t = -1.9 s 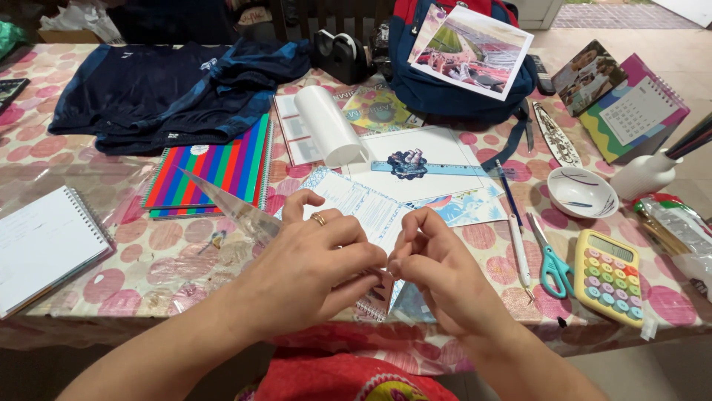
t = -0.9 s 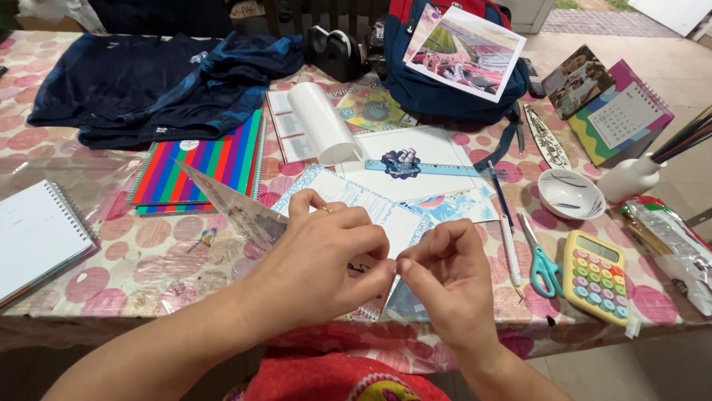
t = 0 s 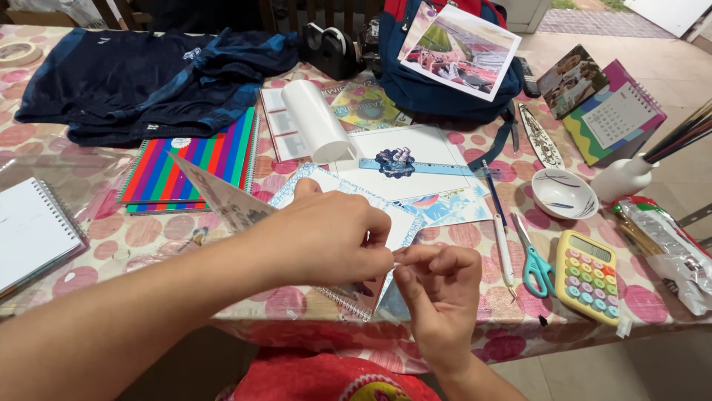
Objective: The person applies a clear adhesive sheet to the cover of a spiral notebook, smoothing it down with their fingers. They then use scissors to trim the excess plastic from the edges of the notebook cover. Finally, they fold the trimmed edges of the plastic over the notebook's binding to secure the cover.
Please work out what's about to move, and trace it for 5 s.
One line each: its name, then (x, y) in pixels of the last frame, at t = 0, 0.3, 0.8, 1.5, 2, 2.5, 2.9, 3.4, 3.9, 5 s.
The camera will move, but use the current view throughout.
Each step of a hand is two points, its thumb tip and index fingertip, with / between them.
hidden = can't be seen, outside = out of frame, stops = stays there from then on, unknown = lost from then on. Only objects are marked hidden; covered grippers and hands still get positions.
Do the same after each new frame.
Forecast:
left hand: (385, 254)/(359, 263) (398, 254)/(363, 256) (401, 241)/(361, 254) (376, 248)/(397, 225) (394, 240)/(392, 230) (380, 239)/(388, 234) (383, 238)/(386, 239) (393, 238)/(386, 245) (387, 244)/(390, 249) (382, 252)/(387, 250)
right hand: (403, 274)/(436, 271) (404, 269)/(438, 267) (405, 261)/(436, 260) (414, 243)/(440, 243) (413, 247)/(436, 239) (408, 249)/(408, 234) (402, 242)/(407, 224) (406, 254)/(412, 242) (401, 249)/(410, 240) (396, 262)/(401, 247)

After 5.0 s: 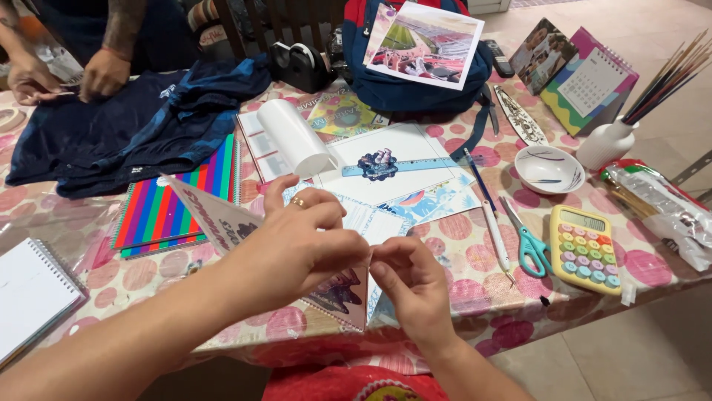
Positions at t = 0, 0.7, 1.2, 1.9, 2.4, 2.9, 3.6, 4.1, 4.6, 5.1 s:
spiral notebook with astronaut cover: (309, 251) (323, 253) (320, 254) stops
left hand: (356, 262)/(362, 259) (353, 267)/(360, 274) (353, 270)/(351, 267) (354, 269)/(345, 266) (350, 263)/(359, 260) (354, 261)/(358, 259) (354, 263)/(354, 262) (355, 263)/(352, 263) (355, 261)/(353, 259) (354, 259)/(358, 259)
right hand: (375, 268)/(378, 253) (366, 283)/(363, 262) (364, 278)/(359, 268) (364, 278)/(366, 277) (378, 263)/(371, 259) (377, 259)/(368, 260) (372, 261)/(375, 245) (366, 258)/(368, 239) (367, 255)/(367, 242) (366, 257)/(371, 246)

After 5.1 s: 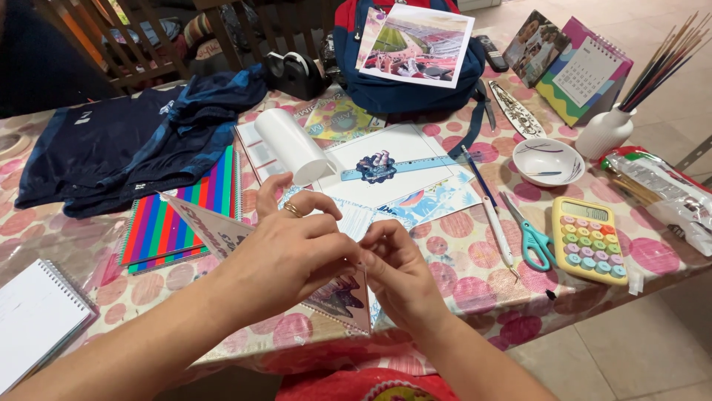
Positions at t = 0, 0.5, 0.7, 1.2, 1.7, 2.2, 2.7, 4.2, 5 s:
right hand: (363, 256)/(368, 245) (362, 256)/(367, 244) (363, 257)/(367, 244) (364, 260)/(371, 243) (374, 267)/(378, 259) (368, 268)/(363, 256) (365, 265)/(372, 248) (371, 259)/(360, 245) (373, 263)/(366, 249)

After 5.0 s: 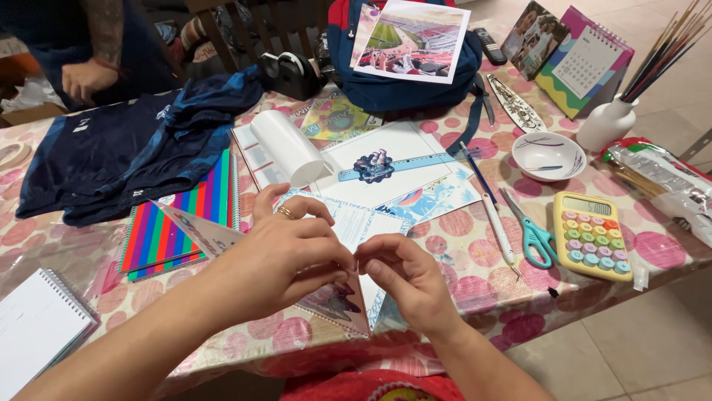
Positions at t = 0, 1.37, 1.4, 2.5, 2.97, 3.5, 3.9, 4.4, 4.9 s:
spiral notebook with astronaut cover: (311, 257) (334, 238) (333, 237) (283, 268) (267, 270) (256, 293) (257, 300) (200, 344) (188, 357)
teal-handled scissors: (531, 231) (526, 221) (526, 223) (541, 225) (462, 256) (441, 266) (380, 328) outside (378, 254)
left hand: (343, 272)/(349, 272) (283, 293)/(295, 297) (279, 290)/(295, 294) (346, 243)/(336, 250) (332, 283)/(331, 284) (278, 339)/(289, 349) (271, 333)/(283, 330) (196, 355)/(204, 348) (237, 349)/(243, 329)
right hand: (370, 265)/(362, 251) (539, 250)/(536, 248) (548, 249)/(546, 253) (543, 261)/(548, 240) (485, 277)/(482, 258) (470, 267)/(459, 247) (385, 367)/(363, 309) outside/(320, 379) (392, 287)/(402, 252)

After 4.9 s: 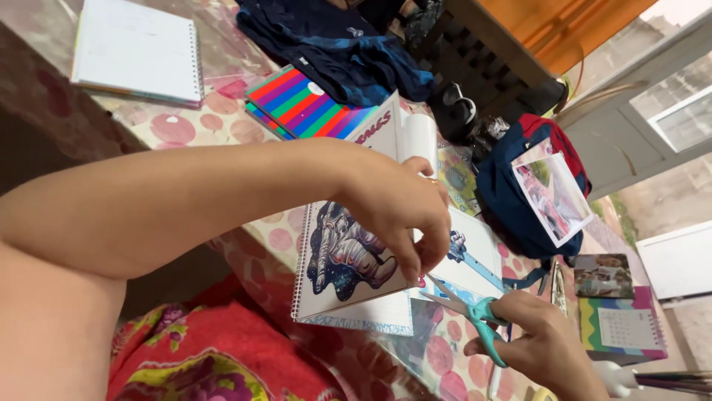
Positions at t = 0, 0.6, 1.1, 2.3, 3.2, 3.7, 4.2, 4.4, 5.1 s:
spiral notebook with astronaut cover: (350, 245) (349, 243) (351, 244) (356, 245) (384, 246) (416, 249) (417, 251) stops
teal-handled scissors: (474, 313) (477, 316) (483, 327) (482, 337) (454, 338) hidden hidden hidden (655, 399)
left hand: (412, 287)/(407, 273) (427, 285)/(418, 277) (434, 286)/(426, 276) (430, 281)/(424, 273) (455, 290)/(453, 275) (482, 290)/(475, 281) (482, 291)/(477, 284) stops
right hand: (466, 345)/(495, 331) (473, 349)/(506, 339) (484, 355)/(523, 357) (475, 378)/(510, 375) (458, 363)/(465, 360) (464, 309)/(485, 307) (468, 308)/(479, 302) (468, 306)/(475, 294) (474, 307)/(464, 286)

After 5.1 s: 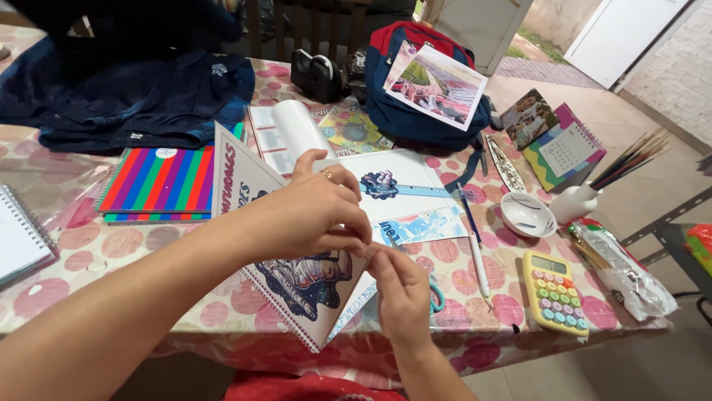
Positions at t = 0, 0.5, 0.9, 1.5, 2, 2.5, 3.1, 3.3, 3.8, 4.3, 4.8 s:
spiral notebook with astronaut cover: (298, 254) (295, 256) (297, 257) (297, 257) (296, 257) (297, 257) (295, 254) (298, 252) (310, 237) (321, 233) (306, 231)
left hand: (364, 248)/(363, 244) (360, 256)/(368, 238) (361, 257)/(353, 252) (362, 251)/(355, 251) (361, 253)/(348, 257) (370, 254)/(349, 256) (363, 251)/(350, 256) (366, 245)/(357, 250) (393, 209)/(389, 205) (389, 208)/(398, 162) (365, 198)/(364, 178)
right hand: (380, 257)/(364, 243) (374, 258)/(370, 255) (379, 265)/(378, 260) (378, 268)/(376, 263) (376, 264)/(371, 264) (375, 264)/(367, 267) (377, 267)/(373, 274) (350, 284)/(395, 251) (384, 233)/(428, 215) (397, 221)/(416, 199) (391, 221)/(390, 216)

